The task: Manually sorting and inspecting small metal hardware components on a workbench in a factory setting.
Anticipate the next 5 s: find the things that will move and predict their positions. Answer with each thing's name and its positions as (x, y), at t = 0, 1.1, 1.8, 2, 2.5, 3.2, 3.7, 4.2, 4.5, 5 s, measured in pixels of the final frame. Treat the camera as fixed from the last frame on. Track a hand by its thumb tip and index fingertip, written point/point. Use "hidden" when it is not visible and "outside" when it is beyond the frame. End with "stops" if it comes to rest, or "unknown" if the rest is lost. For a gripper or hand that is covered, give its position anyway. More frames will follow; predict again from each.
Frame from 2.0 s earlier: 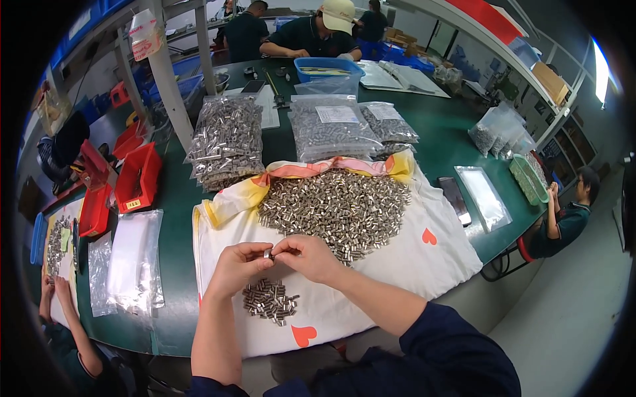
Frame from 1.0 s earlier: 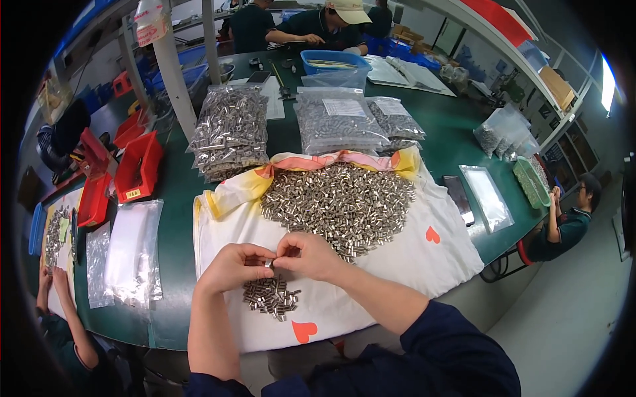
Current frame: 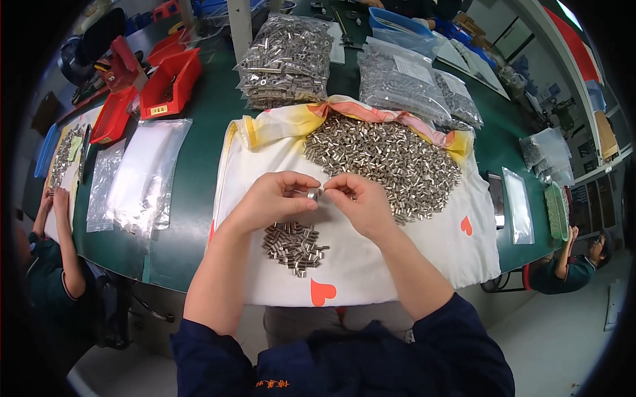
small steel ring gauge: (312, 195) (310, 204) (313, 205) (311, 191) (314, 194) (310, 213) (309, 212) (301, 190) (299, 192) (296, 191)
left hand: (313, 204)/(317, 187) (313, 215)/(316, 199) (312, 216)/(317, 200) (310, 206)/(313, 186) (314, 205)/(314, 189) (311, 224)/(314, 206) (308, 225)/(313, 207) (301, 201)/(304, 182) stops
right hand: (330, 195)/(329, 190) (338, 188)/(339, 184) (332, 189)/(333, 185) (328, 192)/(328, 188) (322, 202)/(325, 199) (347, 182)/(347, 178) (338, 184)/(339, 182) (316, 199)/(316, 193) (314, 200)/(317, 197) (309, 200)/(310, 196)

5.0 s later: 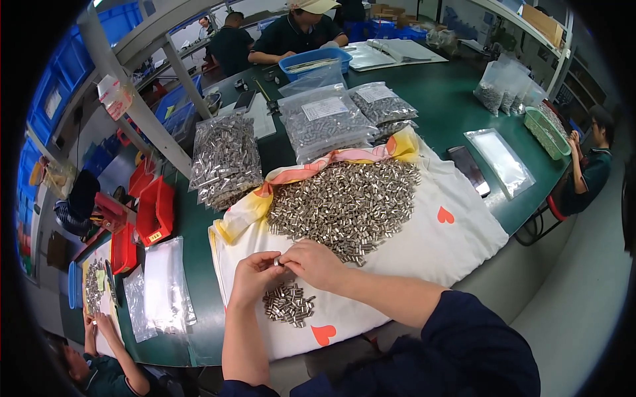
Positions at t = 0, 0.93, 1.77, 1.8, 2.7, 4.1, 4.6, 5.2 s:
small steel ring gauge: (277, 261) (287, 278) (286, 274) (286, 274) (283, 257) (292, 275) stops
left hand: (281, 268)/(278, 253) (289, 288)/(289, 273) (288, 284)/(288, 269) (288, 283)/(288, 269) (285, 265)/(283, 249) (293, 286)/(293, 270) stops
right hand: (287, 265)/(287, 261) (300, 250)/(297, 249) (303, 250)/(301, 249) (302, 250)/(300, 249) (291, 261)/(290, 256) (313, 249)/(313, 248) (323, 250)/(323, 248) (308, 250)/(307, 247)

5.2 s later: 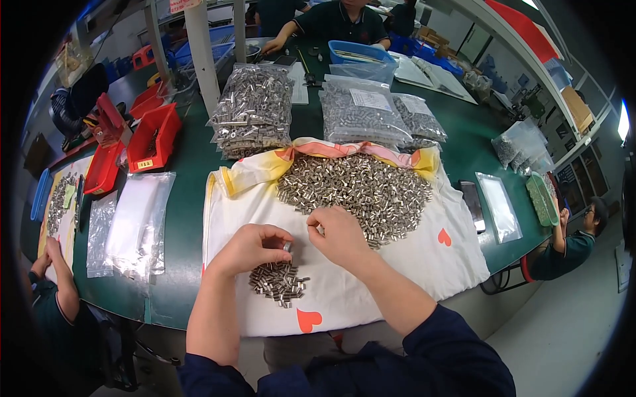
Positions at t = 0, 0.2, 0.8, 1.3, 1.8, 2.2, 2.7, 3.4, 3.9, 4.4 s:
small steel ring gauge: (287, 247) (284, 232) (288, 232) (286, 239) (295, 247) (290, 234) (291, 227) (293, 243) (289, 238) (286, 231)
left hand: (287, 259)/(290, 242) (285, 244)/(287, 228) (290, 242)/(291, 225) (286, 250)/(287, 235) (295, 259)/(296, 242) (293, 244)/(293, 229) (292, 238)/(292, 223) (294, 254)/(295, 238) (290, 248)/(291, 232) (286, 239)/(288, 223)
right hand: (312, 228)/(312, 225) (301, 234)/(300, 230) (296, 238)/(298, 234) (297, 235)/(298, 229) (312, 215)/(312, 211) (310, 221)/(310, 217) (300, 234)/(300, 229) (323, 214)/(323, 213) (309, 228)/(310, 225) (296, 236)/(296, 231)

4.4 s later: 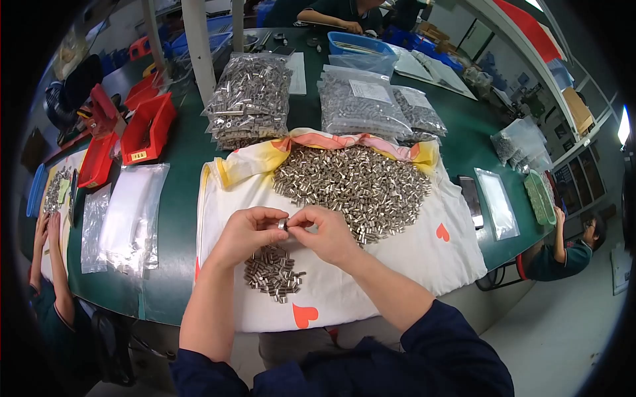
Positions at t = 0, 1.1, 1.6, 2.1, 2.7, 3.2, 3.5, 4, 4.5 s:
small steel ring gauge: (282, 224) (292, 246) (289, 241) (280, 222) (281, 223) (284, 233) (288, 236) (286, 220) (286, 223)
left hand: (283, 233)/(284, 216) (292, 259)/(295, 242) (289, 254)/(291, 237) (280, 233)/(281, 214) (282, 234)/(282, 217) (286, 243)/(287, 228) (291, 246)/(291, 232) (288, 231)/(288, 216) (288, 233)/(288, 218)
right hand: (293, 230)/(292, 225) (314, 203)/(312, 200) (310, 215)/(309, 215) (291, 227)/(289, 222) (290, 230)/(292, 225) (311, 207)/(310, 204) (310, 214)/(310, 212) (301, 222)/(300, 218) (295, 229)/(296, 225)

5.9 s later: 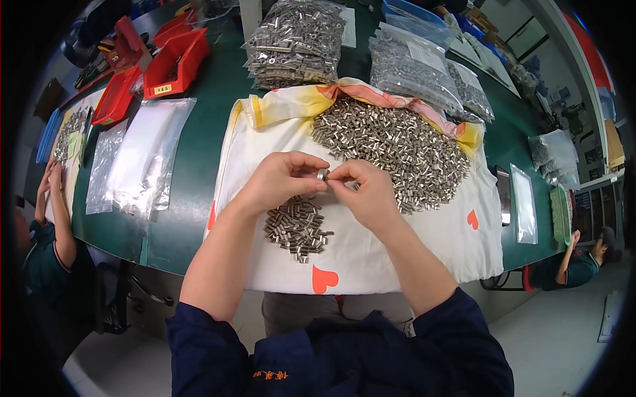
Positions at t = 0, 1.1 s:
left hand: (322, 185)/(324, 168) (319, 198)/(322, 181)
right hand: (334, 184)/(334, 178) (347, 170)/(345, 164)

